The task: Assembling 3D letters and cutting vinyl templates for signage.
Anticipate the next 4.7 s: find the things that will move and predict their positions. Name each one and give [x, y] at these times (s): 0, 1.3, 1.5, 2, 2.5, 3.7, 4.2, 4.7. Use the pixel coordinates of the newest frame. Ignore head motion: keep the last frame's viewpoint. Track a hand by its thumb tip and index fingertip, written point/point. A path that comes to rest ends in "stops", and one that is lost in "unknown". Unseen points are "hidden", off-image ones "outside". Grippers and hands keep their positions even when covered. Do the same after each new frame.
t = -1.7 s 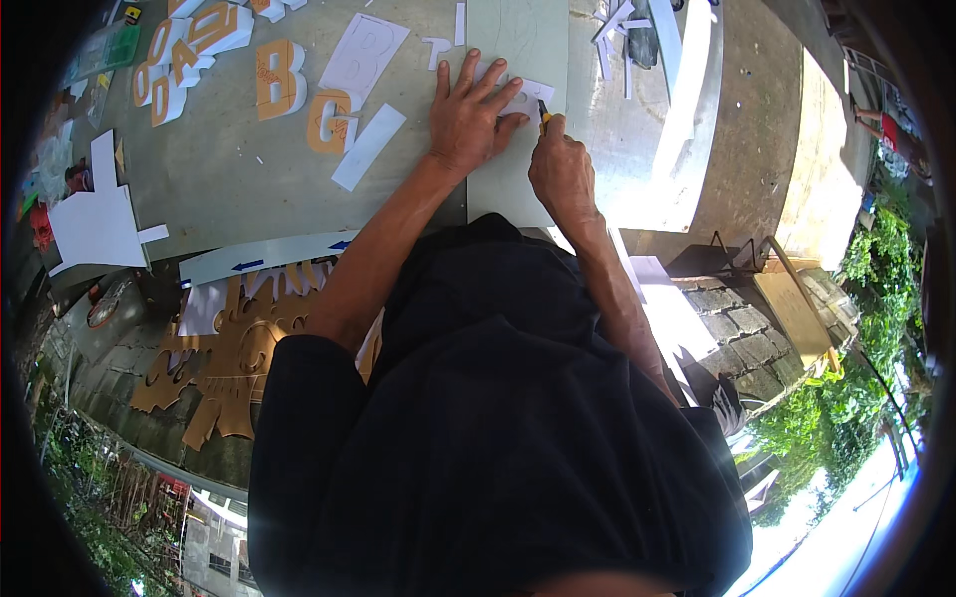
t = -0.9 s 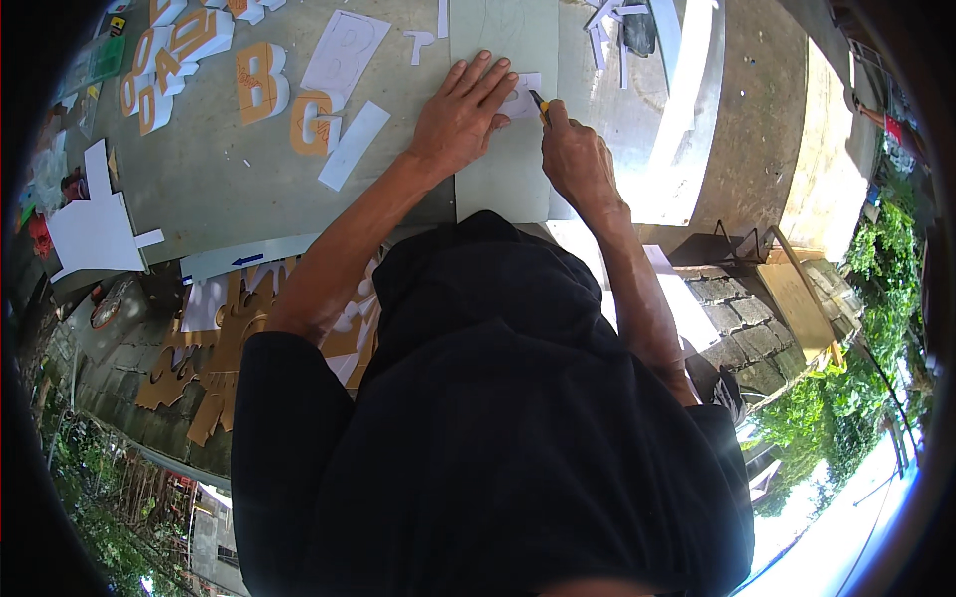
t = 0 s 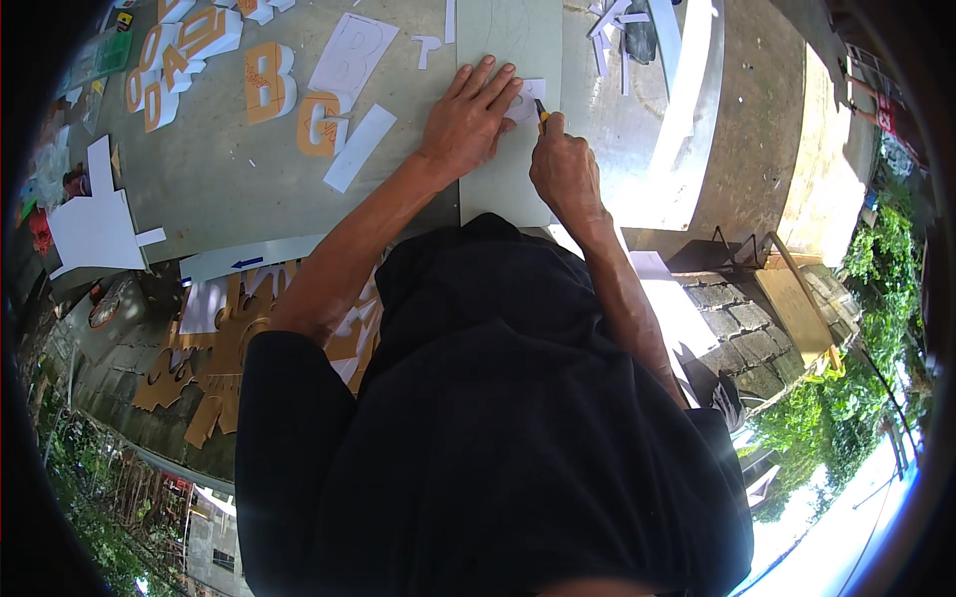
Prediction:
right hand: [542, 144]/[553, 132] [573, 128]/[568, 113] [565, 134]/[566, 119] [564, 137]/[566, 122] [561, 142]/[564, 126] [552, 150]/[561, 139] [566, 133]/[568, 122] [561, 144]/[563, 132]

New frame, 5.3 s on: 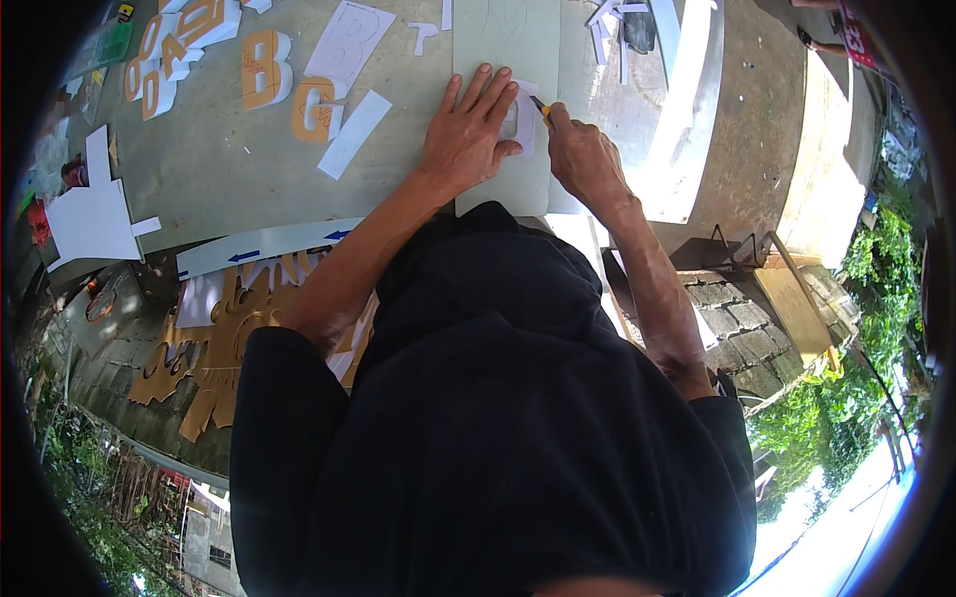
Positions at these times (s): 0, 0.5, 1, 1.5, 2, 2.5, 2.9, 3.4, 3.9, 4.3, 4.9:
yellow and black utility knife: [545, 112] [545, 114] [545, 118] [546, 121] [545, 122] [546, 122] [542, 128] [543, 128] [544, 131] stops
right hand: [557, 137]/[560, 122] [554, 141]/[558, 125] [552, 142]/[557, 129] [551, 145]/[557, 133] [546, 145]/[554, 136] [556, 148]/[559, 141] [543, 156]/[552, 141] [546, 156]/[554, 142] [545, 159]/[553, 145] [546, 159]/[554, 147] [547, 162]/[556, 153]

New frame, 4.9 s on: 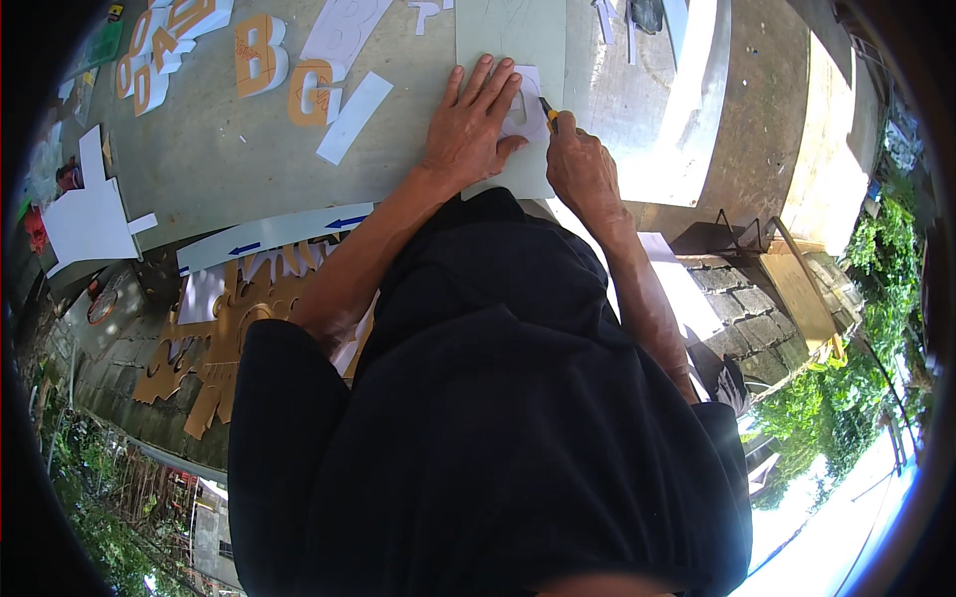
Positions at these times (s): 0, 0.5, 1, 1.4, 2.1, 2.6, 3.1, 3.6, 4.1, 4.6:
yellow and black utility knife: [553, 116] [555, 117] [553, 116] [576, 147] [595, 172] [580, 147] [559, 131] [558, 126] [552, 119] [552, 120]
right hand: [555, 143]/[563, 134] [553, 136]/[565, 139] [554, 141]/[564, 141] [569, 136]/[575, 141] [596, 170]/[579, 122] [573, 144]/[578, 116] [557, 149]/[562, 122] [557, 143]/[561, 116] [554, 145]/[562, 121] [557, 148]/[563, 124]

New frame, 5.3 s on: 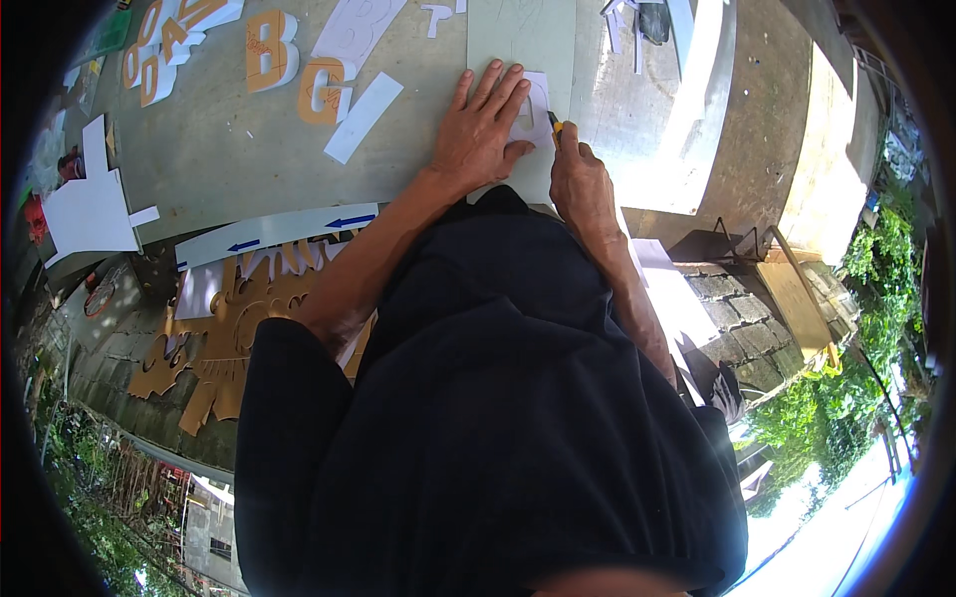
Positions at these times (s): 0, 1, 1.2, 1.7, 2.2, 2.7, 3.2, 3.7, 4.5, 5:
right hand: [563, 158]/[568, 135] [562, 164]/[568, 140] [561, 166]/[569, 140] [560, 169]/[568, 142] [558, 172]/[569, 145] [592, 143]/[586, 122] [577, 153]/[580, 131] [573, 157]/[577, 136] [568, 161]/[575, 143] [566, 167]/[575, 148]

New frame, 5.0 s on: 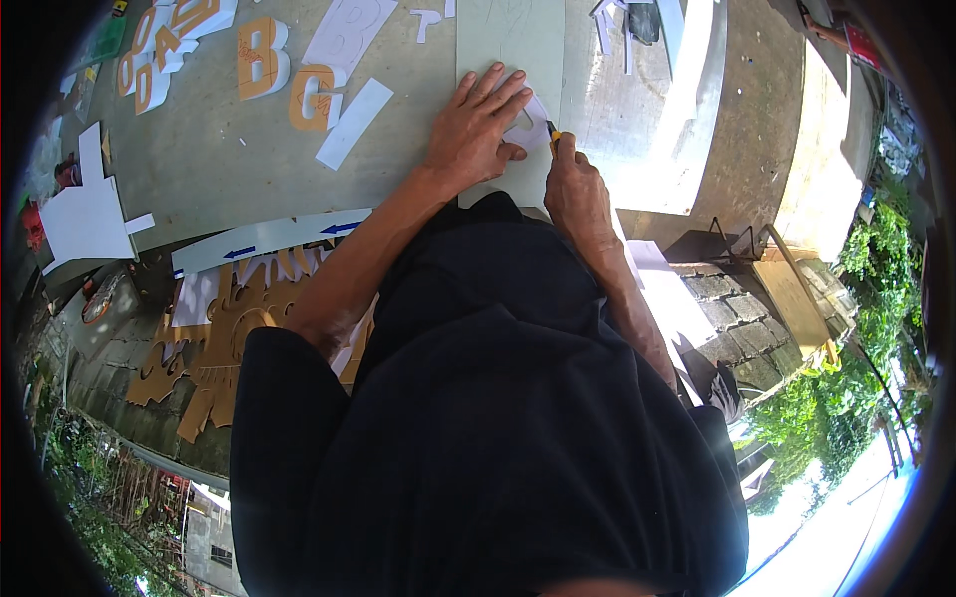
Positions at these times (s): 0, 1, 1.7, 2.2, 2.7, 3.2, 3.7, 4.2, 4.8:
right hand: [558, 170]/[566, 150] [573, 157]/[571, 135] [560, 166]/[566, 147] [560, 166]/[565, 147] [554, 170]/[563, 154] [549, 172]/[559, 159] [569, 159]/[571, 150] [556, 175]/[562, 161] [550, 180]/[560, 162]

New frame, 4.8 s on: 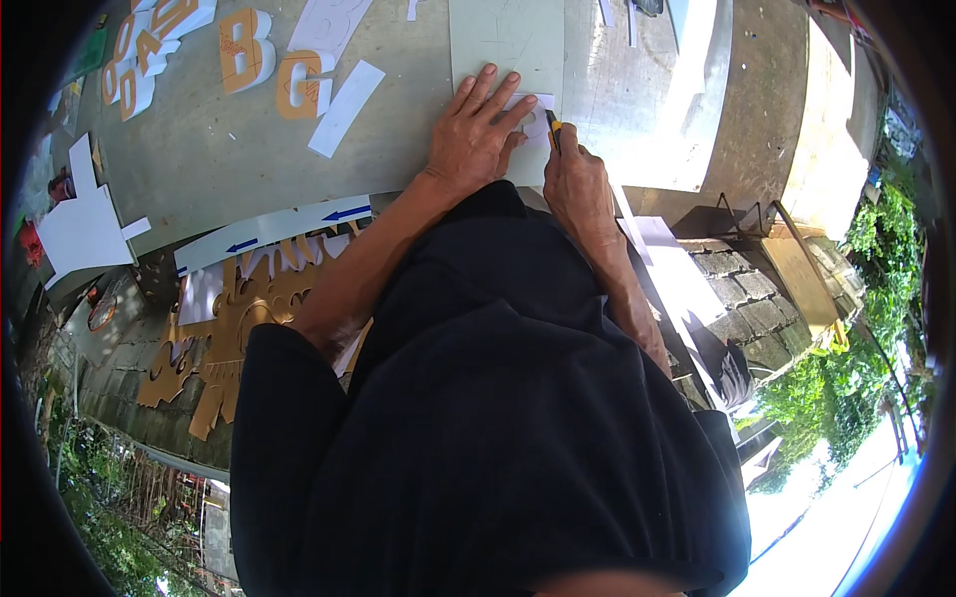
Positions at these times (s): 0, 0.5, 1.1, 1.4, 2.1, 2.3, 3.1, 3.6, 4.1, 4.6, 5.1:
small white letter template with cut-out hole: [533, 119] [533, 120] [535, 120] [536, 122] [539, 127] [538, 129] hidden hidden [537, 125] [535, 127] [522, 144]
right hand: [555, 157]/[565, 139] [555, 162]/[565, 141] [553, 169]/[565, 148] [553, 170]/[563, 151] [578, 151]/[578, 140] [573, 159]/[574, 146] [562, 167]/[569, 153] [561, 169]/[569, 154] [557, 172]/[566, 158] [568, 164]/[573, 150] [573, 158]/[571, 142]

